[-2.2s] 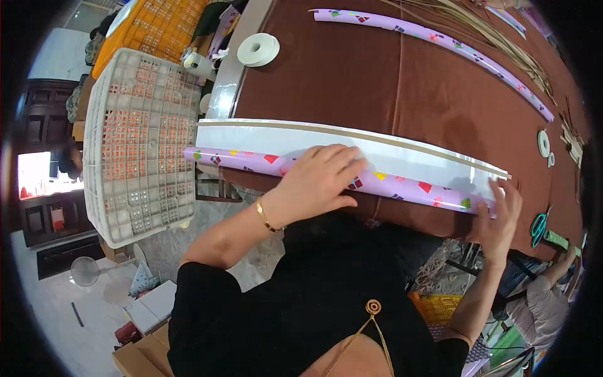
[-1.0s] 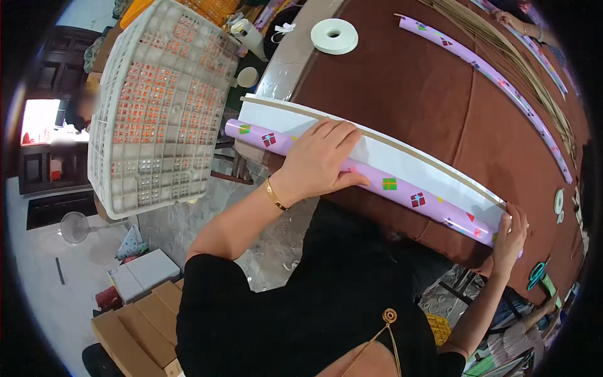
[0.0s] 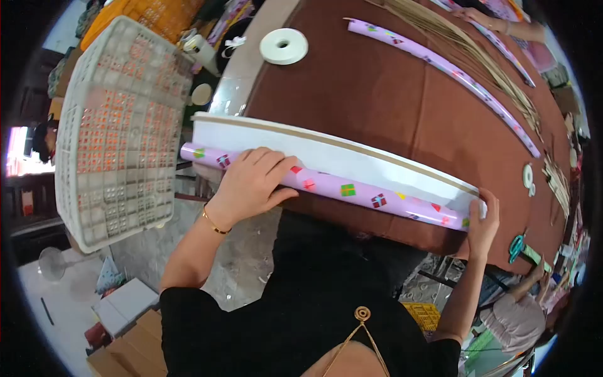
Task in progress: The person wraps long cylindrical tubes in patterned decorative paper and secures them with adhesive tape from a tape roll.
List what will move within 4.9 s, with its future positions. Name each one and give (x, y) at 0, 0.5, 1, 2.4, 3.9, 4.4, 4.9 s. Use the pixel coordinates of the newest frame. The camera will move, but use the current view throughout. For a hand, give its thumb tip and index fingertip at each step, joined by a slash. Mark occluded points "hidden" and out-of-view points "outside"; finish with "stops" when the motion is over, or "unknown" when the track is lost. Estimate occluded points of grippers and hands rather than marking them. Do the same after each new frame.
purple gift-patterned wrapping paper roll: (344, 188) (380, 200) (393, 178) (479, 167) (460, 158) (454, 171) (454, 181)
left hand: (289, 189)/(288, 159) (289, 185)/(297, 168) (301, 145)/(301, 139) (371, 157)/(359, 128) (355, 150)/(339, 119) (353, 156)/(331, 123) (349, 161)/(329, 127)
right hand: (478, 200)/(482, 192) (459, 230)/(472, 206) (478, 222)/(482, 208) (531, 194)/(538, 192) (491, 187)/(508, 180) (507, 211)/(512, 198) (514, 218)/(506, 206)

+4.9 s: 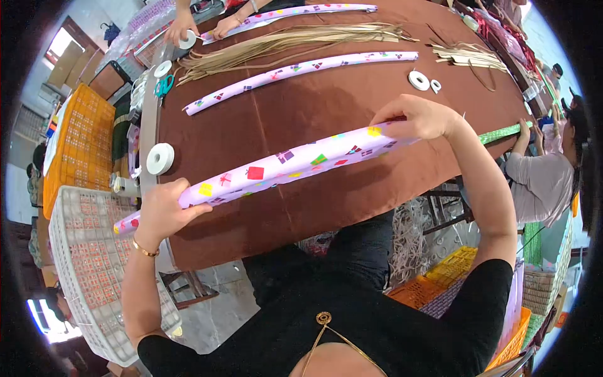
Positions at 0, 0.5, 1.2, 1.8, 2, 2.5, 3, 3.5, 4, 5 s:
purple gift-patterned wrapping paper roll: (281, 166) (262, 168) (243, 155) (263, 162) (260, 161) (268, 215) (269, 223) (276, 224) (263, 227) (282, 221)
left hand: (208, 210)/(181, 200) (215, 205)/(191, 196) (211, 186)/(195, 177) (215, 197)/(201, 189) (206, 192)/(195, 186) (224, 228)/(219, 225) (241, 245)/(229, 235) (252, 245)/(238, 223) (256, 244)/(239, 223) (258, 243)/(241, 221)
right hand: (389, 133)/(376, 131) (361, 148)/(372, 121) (377, 124)/(382, 111) (374, 116)/(376, 108) (373, 130)/(375, 122) (356, 194)/(372, 167) (359, 191)/(361, 177) (360, 201)/(364, 176) (260, 247)/(253, 211) (299, 233)/(294, 199)

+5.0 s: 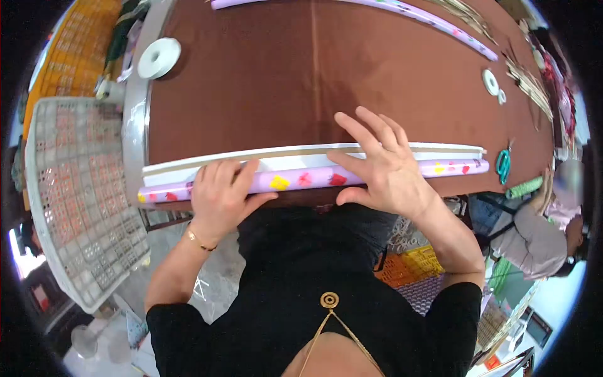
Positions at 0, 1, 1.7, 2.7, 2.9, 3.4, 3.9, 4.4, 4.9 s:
purple gift-patterned wrapping paper roll: (316, 178) (370, 171) (350, 176) (272, 182) (268, 182) (292, 180) (310, 173) (324, 130) (351, 98)
left hand: (272, 196)/(257, 163) (262, 193)/(250, 160) (257, 192)/(250, 163) (201, 199)/(172, 170) (171, 198)/(147, 175) (242, 200)/(232, 174) (241, 191)/(238, 174) (234, 158)/(224, 141) (245, 127)/(233, 107)
right hand: (337, 202)/(341, 154) (444, 178)/(449, 152) (497, 158)/(499, 144) (414, 182)/(423, 157) (413, 182)/(422, 158) (415, 181)/(420, 159) (432, 177)/(433, 154) (456, 136)/(468, 130) (486, 115)/(494, 111)

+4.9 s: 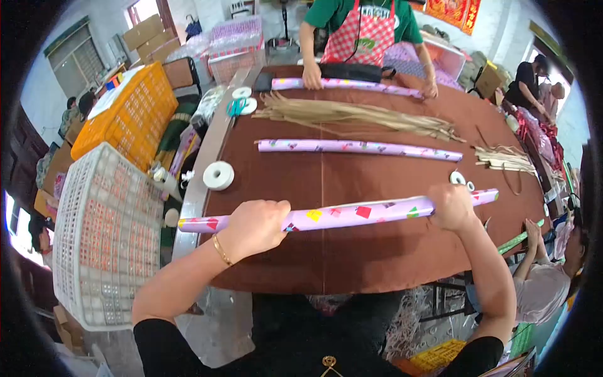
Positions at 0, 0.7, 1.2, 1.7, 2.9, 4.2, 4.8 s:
purple gift-patterned wrapping paper roll: (337, 216) (351, 174) (353, 193) (351, 208) (349, 219) (349, 219) (348, 211)
left hand: (282, 230)/(277, 218) (337, 185)/(324, 194) (346, 206)/(325, 215) (335, 220)/(316, 224) (334, 228)/(325, 230) (336, 231)/(332, 239) (343, 214)/(340, 223)
right hand: (431, 206)/(435, 200) (386, 183)/(382, 177) (374, 186)/(370, 180) (394, 187)/(386, 182) (390, 192)/(382, 189) (379, 207)/(375, 206) (314, 250)/(310, 245)

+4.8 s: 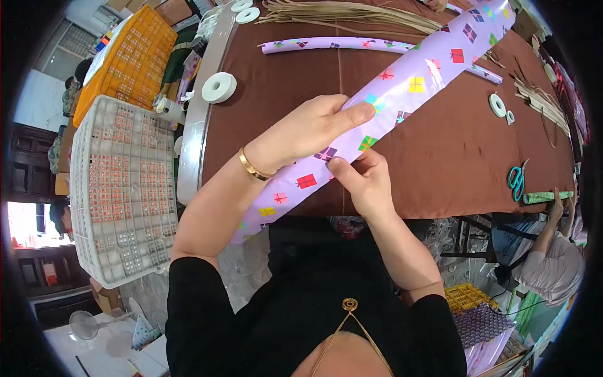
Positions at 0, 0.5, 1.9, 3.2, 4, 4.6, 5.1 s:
purple gift-patterned wrapping paper roll: (375, 108) (374, 96) (365, 94) (353, 72) (360, 80) (337, 66) (346, 79)
left hand: (369, 110)/(364, 125) (372, 90)/(367, 110) (362, 133)/(358, 110) (367, 103)/(358, 99) (369, 112)/(361, 107) (346, 99)/(338, 96) (358, 110)/(352, 107)
right hand: (331, 160)/(325, 152) (343, 159)/(335, 142) (358, 166)/(337, 157) (317, 179)/(313, 177) (317, 187)/(307, 185) (327, 176)/(315, 169) (315, 176)/(309, 171)

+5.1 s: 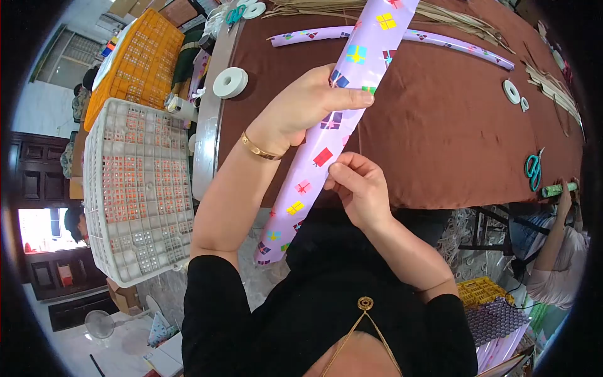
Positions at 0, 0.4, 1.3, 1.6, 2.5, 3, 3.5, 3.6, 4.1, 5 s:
purple gift-patterned wrapping paper roll: (360, 64) (361, 69) (369, 84) (360, 80) (337, 80) (329, 86) (309, 84) (311, 76) (328, 40) (378, 123)
left hand: (374, 95)/(368, 93) (373, 98)/(368, 94) (381, 108)/(374, 106) (374, 95)/(363, 91) (359, 52)/(362, 64) (360, 50)/(357, 60) (329, 21)/(335, 38) (330, 26)/(335, 46) (345, 38)/(346, 50) (368, 160)/(361, 143)
right hand: (333, 166)/(326, 161) (358, 144)/(345, 139) (366, 146)/(351, 138) (367, 143)/(354, 139) (307, 207)/(300, 193) (312, 206)/(312, 207) (298, 218)/(297, 219) (297, 220)/(297, 221) (323, 172)/(312, 189) (459, 98)/(445, 94)

